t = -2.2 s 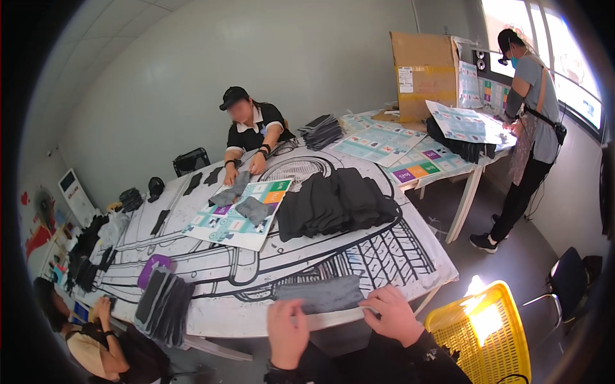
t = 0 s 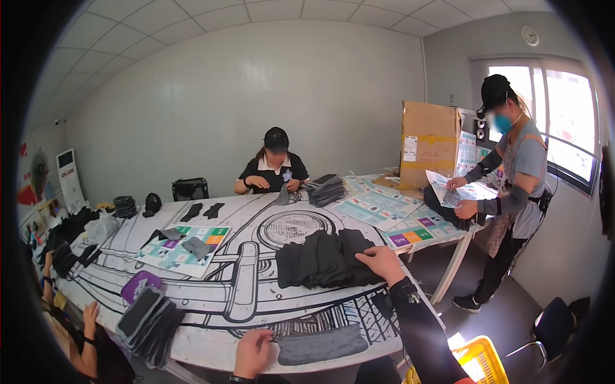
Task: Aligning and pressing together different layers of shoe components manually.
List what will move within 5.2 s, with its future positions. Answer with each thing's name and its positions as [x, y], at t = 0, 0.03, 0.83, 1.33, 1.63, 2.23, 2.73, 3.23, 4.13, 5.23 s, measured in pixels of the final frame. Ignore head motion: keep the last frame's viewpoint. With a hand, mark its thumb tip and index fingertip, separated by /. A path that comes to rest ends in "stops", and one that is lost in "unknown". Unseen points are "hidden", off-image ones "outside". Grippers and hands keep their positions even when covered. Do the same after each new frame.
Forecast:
black fabric shoe panel: [359, 250] [359, 249] [332, 347] [329, 363] [324, 353] stops
left hand: [265, 341]/[270, 335] [265, 341]/[270, 334] [265, 354]/[273, 335] [291, 368]/[288, 362] [295, 367]/[287, 371] [288, 361]/[283, 360] stops
right hand: [356, 256]/[365, 252] [356, 255]/[365, 252] [375, 345]/[371, 342] [359, 361]/[359, 344] [357, 351]/[365, 334] [355, 347]/[357, 342] stops

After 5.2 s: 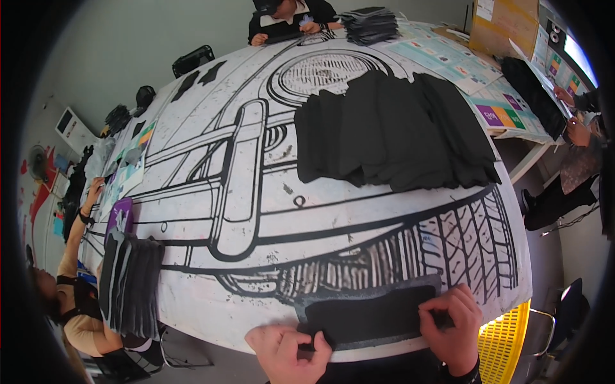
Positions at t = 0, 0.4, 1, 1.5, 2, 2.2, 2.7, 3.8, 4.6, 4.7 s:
black fabric shoe panel: [370, 316] [371, 318] [367, 317] [366, 317] [358, 318] [363, 317] [362, 317] [364, 294] stops
left hand: [315, 335]/[307, 341] [315, 334]/[304, 342] [315, 333]/[305, 343] [313, 332]/[303, 343] [307, 332]/[297, 346] [311, 330]/[301, 344] [310, 332]/[298, 344] [372, 333]/[374, 300] [364, 347]/[339, 325] [361, 349]/[340, 328]
right hand: [426, 313]/[429, 310] [427, 313]/[429, 311] [427, 307]/[429, 300] [425, 304]/[429, 299] [415, 308]/[438, 288] [428, 306]/[453, 289] [437, 329]/[439, 311] [371, 340]/[387, 306] [377, 340]/[398, 309] [376, 343]/[397, 313]

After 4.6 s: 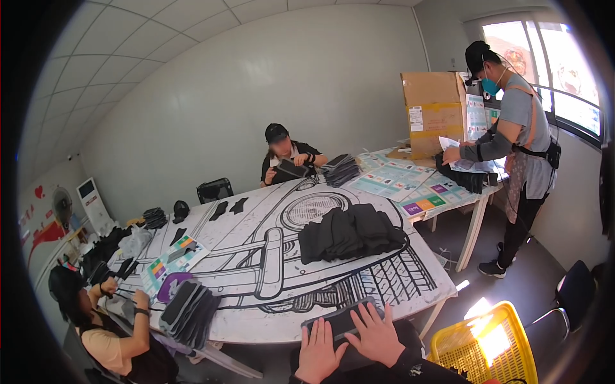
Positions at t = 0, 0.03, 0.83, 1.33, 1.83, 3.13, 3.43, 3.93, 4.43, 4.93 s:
grey fabric shoe panel: [344, 321] [344, 321] [305, 325] [175, 298] stops
black fabric shoe panel: [344, 322] [344, 322] [307, 325] [176, 298] stops
left hand: [345, 341]/[326, 322] [342, 342]/[327, 324] [283, 342]/[280, 344] [163, 308]/[158, 307] [266, 297]/[263, 294] [297, 305]/[298, 304] [297, 306]/[299, 305] [300, 304]/[302, 304] [295, 304]/[298, 303] [303, 302]/[305, 301]
right hand: [350, 332]/[357, 312] [350, 334]/[356, 314] [354, 332]/[344, 318] [366, 308]/[362, 302] [372, 295]/[370, 287] [505, 319]/[423, 333] [500, 295]/[418, 311] [478, 282]/[411, 294] [502, 296]/[459, 297] [407, 307]/[369, 303]

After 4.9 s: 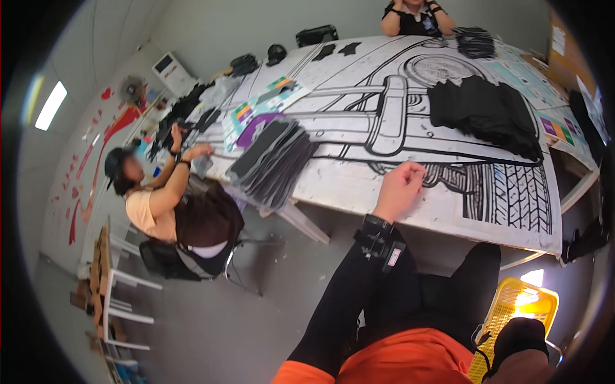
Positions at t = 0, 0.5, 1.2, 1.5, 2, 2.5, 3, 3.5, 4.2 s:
left hand: [418, 173]/[420, 172] [416, 172]/[418, 171] [415, 170]/[417, 170] [405, 171]/[409, 171] [404, 169]/[406, 169] [401, 168]/[403, 169] stops

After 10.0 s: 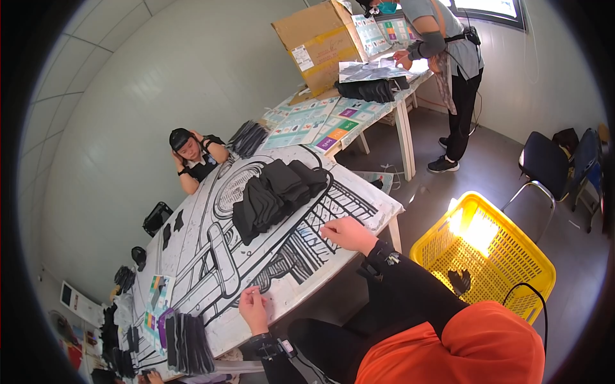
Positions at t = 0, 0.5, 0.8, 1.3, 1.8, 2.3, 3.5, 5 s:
colorful printed sheet: [379, 70] [379, 70] [379, 70] [379, 70] [379, 70] [379, 70] [205, 216] [198, 250]
grey fabric shoe panel: hidden hidden hidden hidden hidden hidden [235, 213] [220, 281]
left hand: [256, 289]/[258, 288] [255, 289]/[256, 288] [255, 289]/[257, 288] [255, 289]/[257, 288] [258, 289]/[259, 288] [261, 289]/[263, 287] [206, 266]/[207, 262] [235, 294]/[233, 299]
right hand: [323, 229]/[325, 234] [322, 229]/[325, 235] [323, 230]/[326, 235] [323, 230]/[327, 235] [326, 227]/[328, 234] [319, 199]/[317, 204] [321, 245]/[322, 244] [323, 243]/[324, 243]

